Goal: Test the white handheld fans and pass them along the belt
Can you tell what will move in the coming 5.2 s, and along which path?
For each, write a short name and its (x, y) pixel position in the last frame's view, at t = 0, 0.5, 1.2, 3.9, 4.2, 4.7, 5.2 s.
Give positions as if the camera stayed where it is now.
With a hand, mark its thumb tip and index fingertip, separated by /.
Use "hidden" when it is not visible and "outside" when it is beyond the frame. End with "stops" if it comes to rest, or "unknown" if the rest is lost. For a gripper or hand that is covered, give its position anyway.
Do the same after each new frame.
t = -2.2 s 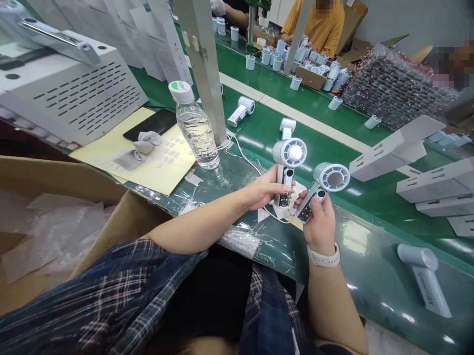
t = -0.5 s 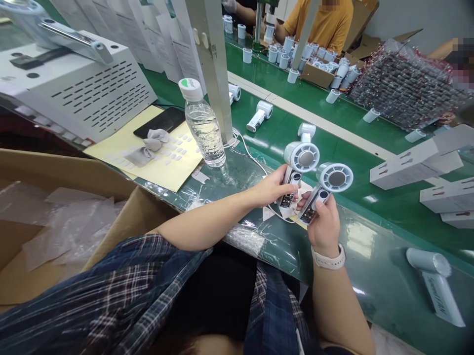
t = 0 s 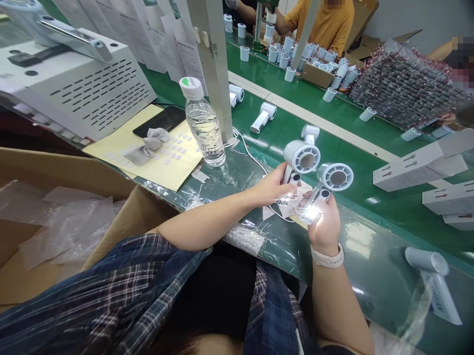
white handheld fan: (298, 172) (296, 177) (297, 180) (270, 202) hidden (428, 251) outside
white handheld fan: (328, 189) (324, 190) (334, 201) outside (423, 313) (458, 272) outside
white wiping cloth: (299, 201) (299, 201) (299, 201) (299, 201) (299, 201) (305, 209) (308, 200)
left hand: (298, 187)/(298, 175) (300, 180)/(293, 175) (296, 181)/(297, 178) (275, 162)/(257, 142) (305, 212)/(294, 169) (307, 212)/(313, 201) (300, 217)/(307, 207)
right hand: (314, 197)/(314, 192) (337, 192)/(316, 188) (337, 199)/(322, 198) (405, 236)/(398, 207) (336, 217)/(350, 189) (388, 238)/(413, 227) unknown

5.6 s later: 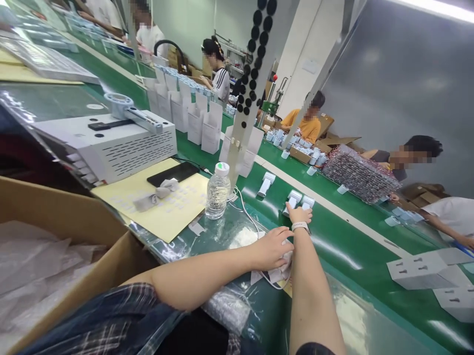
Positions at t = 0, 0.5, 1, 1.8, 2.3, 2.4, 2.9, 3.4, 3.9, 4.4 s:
white handheld fan: (307, 204) (288, 226) (290, 231) (289, 231) (287, 230) (287, 229) (288, 229) (289, 229) (290, 231) (295, 230)
white handheld fan: (293, 200) (274, 235) (290, 252) (279, 240) (278, 239) (278, 238) (281, 240) (285, 240) (283, 239) (284, 235)
white charging cable: (254, 225) (254, 225) (266, 277) (251, 290) (248, 292) (250, 290) (255, 287) (255, 286) (256, 283) (260, 281)
white wiping cloth: (282, 266) (262, 266) stops
left hand: (284, 264)/(291, 252) (275, 212)/(285, 222) (269, 208)/(282, 221) (265, 205)/(277, 226) (266, 204)/(276, 224) (265, 203)/(276, 223) (265, 207)/(276, 225) (265, 206)/(276, 225) (266, 215)/(275, 227) (264, 217)/(277, 231)
right hand: (292, 206)/(298, 208) (274, 239)/(277, 236) (288, 262)/(287, 265) (273, 267)/(269, 259) (268, 263)/(269, 257) (270, 261)/(270, 263) (267, 260)/(265, 267) (269, 260)/(265, 263) (271, 256)/(266, 265) (277, 254)/(273, 269)

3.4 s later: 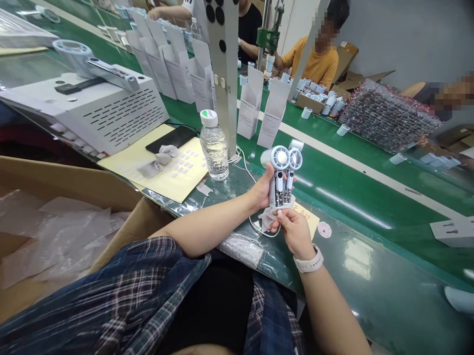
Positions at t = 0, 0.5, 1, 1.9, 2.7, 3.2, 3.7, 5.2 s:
white handheld fan: (292, 172) (292, 171) (297, 169) (343, 195) (333, 198) (328, 199) (326, 200) (333, 199)
white handheld fan: (278, 172) (277, 171) (281, 171) hidden (312, 184) (307, 183) (309, 185) (317, 184)
white charging cable: (261, 232) (263, 230) (267, 228) (260, 173) stops
right hand: (277, 211)/(274, 215) (279, 208)/(275, 216) (286, 206)/(283, 219) (312, 214)/(320, 199) (311, 212)/(315, 204) (310, 210)/(311, 203) (312, 209)/(310, 207) (336, 213)/(323, 203)

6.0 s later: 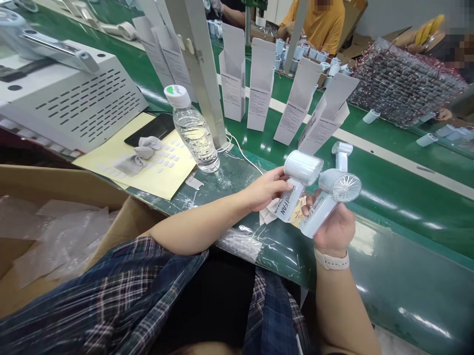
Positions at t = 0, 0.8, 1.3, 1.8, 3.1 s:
white handheld fan: (331, 198) (327, 199) (322, 199) (324, 198) (376, 212)
white handheld fan: (298, 180) (303, 183) (300, 184) (300, 182) (264, 158)
left hand: (292, 187)/(298, 175) (300, 186)/(295, 174) (301, 180)/(294, 178) (300, 188)/(301, 177) (271, 163)/(258, 141)
right hand: (341, 201)/(329, 193) (328, 196)/(329, 186) (326, 195)/(319, 186) (329, 202)/(329, 186) (371, 216)/(392, 206)

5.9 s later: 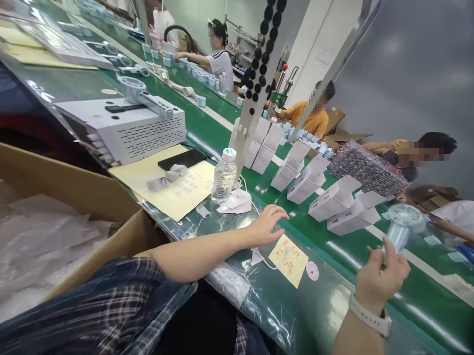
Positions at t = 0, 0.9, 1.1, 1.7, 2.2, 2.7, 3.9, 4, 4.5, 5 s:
white handheld fan: (400, 231) (281, 207) (278, 206) (279, 206) (279, 206) (274, 205) (291, 236) (292, 237) (292, 235) (291, 233)
white charging cable: (265, 262) (255, 263) (252, 264) (255, 257) (256, 259) (258, 264) (257, 213) stops
left hand: (281, 230)/(289, 220) (281, 207)/(279, 210) (276, 206)/(280, 208) (282, 215)/(279, 210) (274, 234)/(280, 212) (279, 220)/(275, 207) (289, 261)/(294, 242) (290, 261)/(294, 240) unknown
right hand: (371, 249)/(375, 234) (275, 249)/(274, 252) (269, 245)/(270, 241) (275, 239)/(272, 249) (276, 239)/(273, 251) (275, 239)/(270, 249) (285, 245)/(297, 225) (286, 245)/(298, 225) (314, 239)/(321, 231) (279, 220)/(276, 224)

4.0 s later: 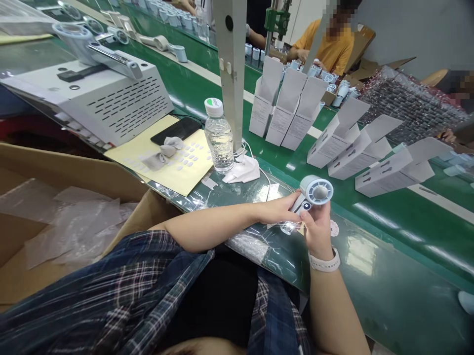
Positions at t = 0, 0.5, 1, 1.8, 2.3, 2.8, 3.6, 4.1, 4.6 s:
white handheld fan: (309, 199) (308, 197) (308, 196) (301, 198) (300, 210) (304, 203) (303, 196) (304, 201) (295, 179)
white wiping cloth: (243, 170) (243, 170) (243, 170) (327, 183) (323, 204) (333, 191) hidden hidden hidden
right hand: (302, 208)/(315, 186) (335, 199)/(344, 190) (292, 184)/(290, 188) (332, 190)/(332, 191) (314, 216)/(310, 192) (332, 191)/(317, 185) unknown

